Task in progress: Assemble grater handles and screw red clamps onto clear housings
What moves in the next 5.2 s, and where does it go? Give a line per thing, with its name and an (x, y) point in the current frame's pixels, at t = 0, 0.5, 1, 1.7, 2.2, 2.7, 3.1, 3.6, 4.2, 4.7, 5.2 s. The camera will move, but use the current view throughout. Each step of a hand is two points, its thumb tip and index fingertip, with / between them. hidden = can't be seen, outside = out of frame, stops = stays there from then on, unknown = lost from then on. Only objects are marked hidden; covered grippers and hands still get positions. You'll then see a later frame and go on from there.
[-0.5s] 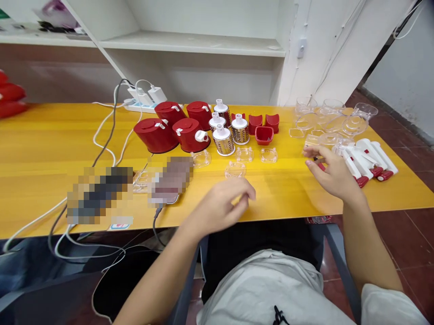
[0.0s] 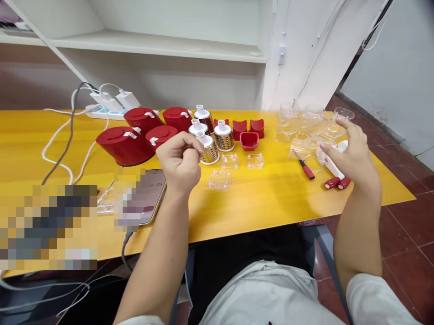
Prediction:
white crank handle with red grip: (364, 159) (364, 159) (364, 159) (364, 159) (364, 160) (411, 147) (248, 173) (240, 186) (247, 188) (249, 188) (251, 190)
flat white handle cover: hidden hidden hidden hidden hidden (362, 155) (362, 155) (362, 155) (354, 155) (377, 162) (317, 190)
left hand: (202, 148)/(200, 154) (211, 176)/(221, 180) (235, 209)/(237, 216) (238, 208)/(239, 214) (238, 208)/(240, 214) (239, 209)/(241, 211) (259, 196)/(262, 169) (244, 185)/(248, 175) (250, 193)/(259, 179) (253, 195)/(258, 177) (250, 194)/(262, 188)
right hand: (321, 141)/(334, 121) (309, 156)/(327, 132) (318, 155)/(328, 139) (363, 152)/(369, 152) (366, 160)/(369, 164) (425, 145)/(421, 147) (272, 200)/(275, 189) (362, 141)/(361, 143) (348, 158)/(353, 162) (386, 149)/(386, 152) (309, 157)/(306, 144)

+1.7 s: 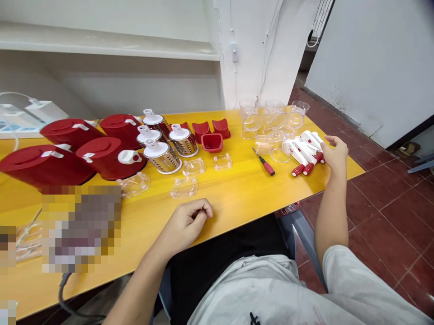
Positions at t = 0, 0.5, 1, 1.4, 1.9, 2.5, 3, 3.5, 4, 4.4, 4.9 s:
white crank handle with red grip: (321, 144) (323, 146) (350, 130) (195, 178) (201, 192) (207, 192) (209, 193) (210, 194) (205, 189) (201, 192) (199, 195)
flat white handle cover: hidden hidden (314, 142) (314, 142) (314, 142) (313, 143) (329, 146) (263, 182) (213, 205) (208, 202) (213, 195)
left hand: (205, 215)/(209, 220) (205, 215)/(210, 220) (207, 215)/(211, 217) (213, 199)/(221, 171) (203, 190)/(213, 179) (209, 197)/(224, 180) (212, 198)/(223, 179) (210, 198)/(227, 189) (211, 209)/(227, 198) (223, 210)/(220, 198) (232, 210)/(212, 188)
right hand: (320, 139)/(326, 139) (325, 146)/(329, 150) (361, 127)/(361, 130) (229, 200)/(233, 188) (314, 130)/(316, 132) (311, 146)/(316, 150) (336, 134)/(338, 137) (259, 151)/(260, 139) (210, 182)/(216, 175) (205, 206)/(208, 186) (207, 205)/(210, 188)

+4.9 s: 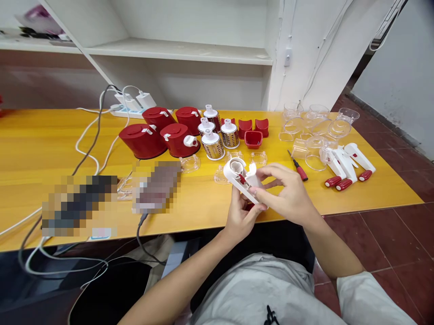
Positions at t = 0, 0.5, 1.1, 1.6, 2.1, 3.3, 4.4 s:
white crank handle with red grip: (241, 181) (243, 181) (243, 180) (244, 180) (243, 179) (249, 186) (255, 188)
flat white handle cover: (255, 184) (252, 186) (252, 186) (252, 185) (251, 185) (259, 194) (264, 198)
left hand: (265, 203)/(250, 178) (265, 203)/(255, 181) (264, 203)/(258, 183) (266, 203)/(259, 178) (266, 203)/(258, 178) (267, 207)/(263, 193) (259, 206)/(266, 191)
right hand: (249, 192)/(250, 178) (248, 192)/(247, 168) (248, 192)/(247, 173) (248, 190)/(248, 172) (247, 189)/(249, 172) (251, 184)/(257, 172) (258, 181)/(257, 175)

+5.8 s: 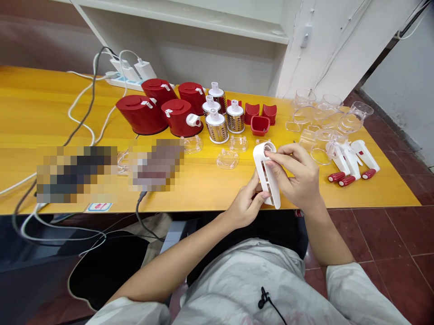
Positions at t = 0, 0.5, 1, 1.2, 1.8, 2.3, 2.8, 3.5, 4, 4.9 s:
flat white handle cover: (273, 184) (271, 182) (269, 182) (269, 182) (270, 182) (271, 182) (269, 178) (269, 181) (267, 181) (261, 189)
left hand: (269, 193)/(267, 165) (268, 192)/(267, 165) (267, 193)/(271, 170) (266, 193)/(270, 168) (268, 194)/(266, 164) (269, 193)/(266, 165) (270, 193)/(265, 164) (268, 195)/(266, 164) (267, 195)/(267, 166) (262, 199)/(267, 179)
right hand: (270, 166)/(264, 154) (271, 165)/(264, 154) (266, 165)/(266, 154) (267, 165)/(267, 155) (269, 164)/(267, 154) (268, 164)/(263, 151) (266, 163)/(266, 152) (266, 159)/(269, 155) (264, 158)/(267, 155) (256, 167)/(247, 165)

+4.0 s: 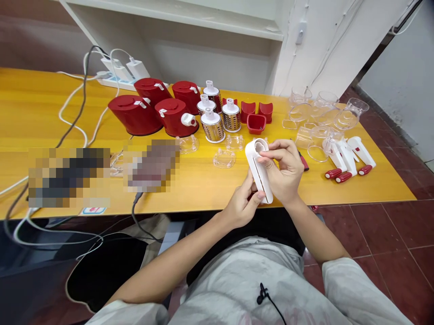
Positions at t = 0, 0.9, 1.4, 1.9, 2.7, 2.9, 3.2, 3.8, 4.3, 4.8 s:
white crank handle with red grip: (256, 170) (258, 174) (255, 178) (256, 181) (266, 175) (263, 171) (262, 173) (236, 154) (239, 155) (272, 179)
flat white handle cover: (264, 179) (258, 187) (253, 190) (256, 193) (268, 190) (263, 185) (261, 187) (246, 165) (248, 163) (278, 176)
left hand: (264, 193)/(264, 164) (259, 197)/(264, 177) (255, 194)/(261, 194) (258, 199)/(265, 196) (280, 172)/(275, 182) (279, 168)/(267, 180) (279, 171)/(264, 184) (251, 145)/(253, 145) (247, 145)/(251, 142) (261, 174)/(274, 175)
right hand: (260, 156)/(264, 153) (252, 165)/(243, 164) (249, 181)/(242, 163) (249, 181)/(244, 171) (265, 157)/(249, 150) (264, 160)/(247, 153) (258, 167)/(247, 161) (260, 168)/(252, 146) (254, 182)/(258, 140) (288, 174)/(283, 155)

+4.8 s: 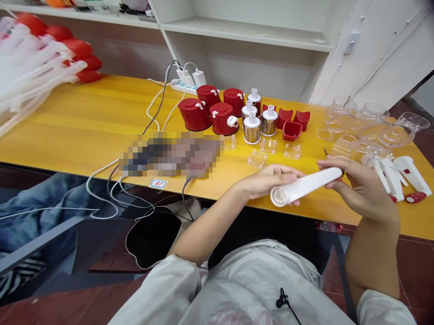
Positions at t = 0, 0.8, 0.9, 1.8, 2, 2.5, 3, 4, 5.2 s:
white crank handle with red grip: (305, 186) (293, 160) (292, 160) (297, 159) (297, 160) (301, 169) (294, 176) (295, 162) (299, 163)
flat white handle cover: (313, 183) (294, 165) (293, 166) (296, 167) (296, 168) (296, 181) (292, 190) (292, 170) (298, 170)
left hand: (300, 179)/(307, 182) (305, 176)/(297, 170) (304, 175)/(296, 171) (298, 175)/(289, 178) (296, 175)/(290, 179) (300, 187)/(300, 175) (293, 191)/(292, 184) (295, 175)/(296, 171) (302, 180)/(296, 184)
right hand: (322, 184)/(319, 164) (296, 163)/(290, 161) (294, 163)/(289, 162) (296, 164)/(288, 162) (297, 164)/(288, 162) (298, 176)/(290, 169) (287, 188)/(285, 177) (289, 176)/(282, 162) (291, 167)/(282, 164)

